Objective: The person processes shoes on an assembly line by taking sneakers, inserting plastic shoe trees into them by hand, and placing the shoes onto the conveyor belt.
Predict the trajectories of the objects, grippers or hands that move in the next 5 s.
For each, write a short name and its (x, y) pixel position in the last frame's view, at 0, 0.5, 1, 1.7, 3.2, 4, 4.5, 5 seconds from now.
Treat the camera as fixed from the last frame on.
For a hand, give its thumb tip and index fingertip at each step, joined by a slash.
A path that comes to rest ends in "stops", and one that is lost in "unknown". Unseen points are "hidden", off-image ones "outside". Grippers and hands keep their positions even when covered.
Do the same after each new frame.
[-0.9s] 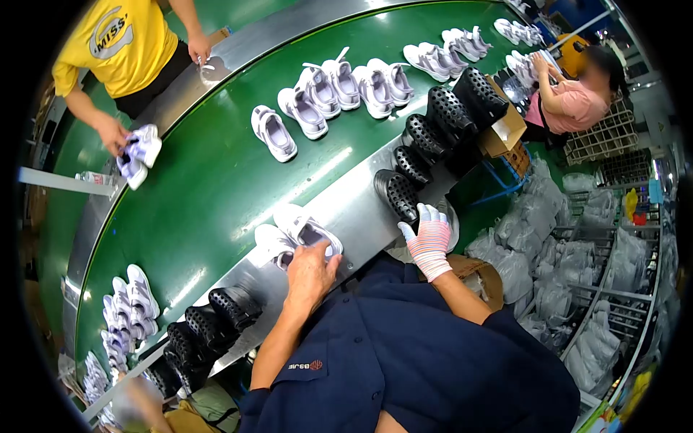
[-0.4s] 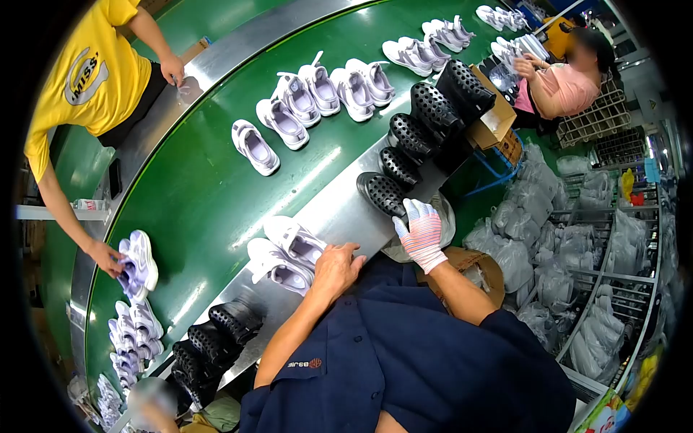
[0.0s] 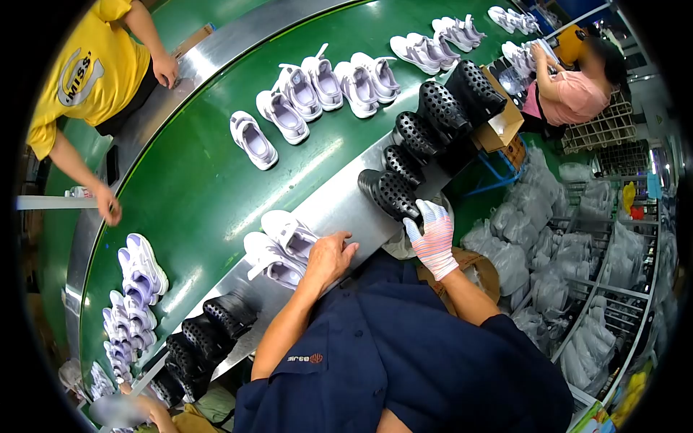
white and lilac sneaker: (290, 235) (290, 235) (290, 235) (290, 235) (290, 235) (290, 235) (291, 236) (323, 225)
black perforated shoe tree: (391, 195) (373, 212) (362, 226) (307, 247) (281, 285) (305, 266) (317, 249) (320, 227)
small black perforated shoe tree: hidden hidden hidden hidden (274, 286) (256, 298) (260, 286) (260, 286)
left hand: (356, 246)/(348, 235) (364, 221)/(366, 222) (342, 226)/(349, 233) (293, 253)/(301, 256) (279, 305)/(279, 302) (267, 301)/(265, 303) (279, 252)/(264, 243) (310, 227)/(306, 222)
right hand: (409, 220)/(419, 200) (391, 235)/(390, 219) (380, 237)/(386, 230) (321, 256)/(310, 246) (305, 302)/(285, 274) (322, 275)/(307, 251) (329, 259)/(342, 246) (331, 246)/(339, 237)

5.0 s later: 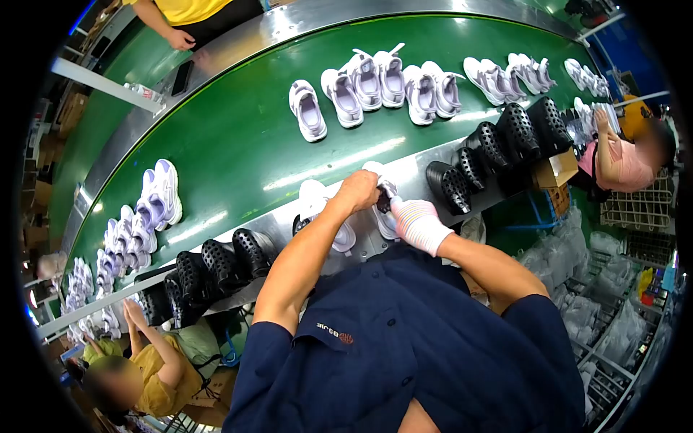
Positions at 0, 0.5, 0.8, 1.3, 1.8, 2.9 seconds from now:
white and lilac sneaker: (381, 199) (385, 189) (384, 188) (388, 184) stops
black perforated shoe tree: (253, 252) (253, 252) (253, 252) (253, 252) (260, 242) (357, 227)
left hand: (373, 194)/(370, 189) (386, 197)/(370, 162) (383, 202)/(367, 181) (279, 254)/(265, 254) (274, 271)/(253, 272) (339, 214)/(336, 203)
right hand: (391, 216)/(400, 211) (395, 221)/(409, 202) (392, 203)/(404, 200) (399, 209)/(411, 198) (341, 241)/(343, 221) (372, 240)/(383, 236)

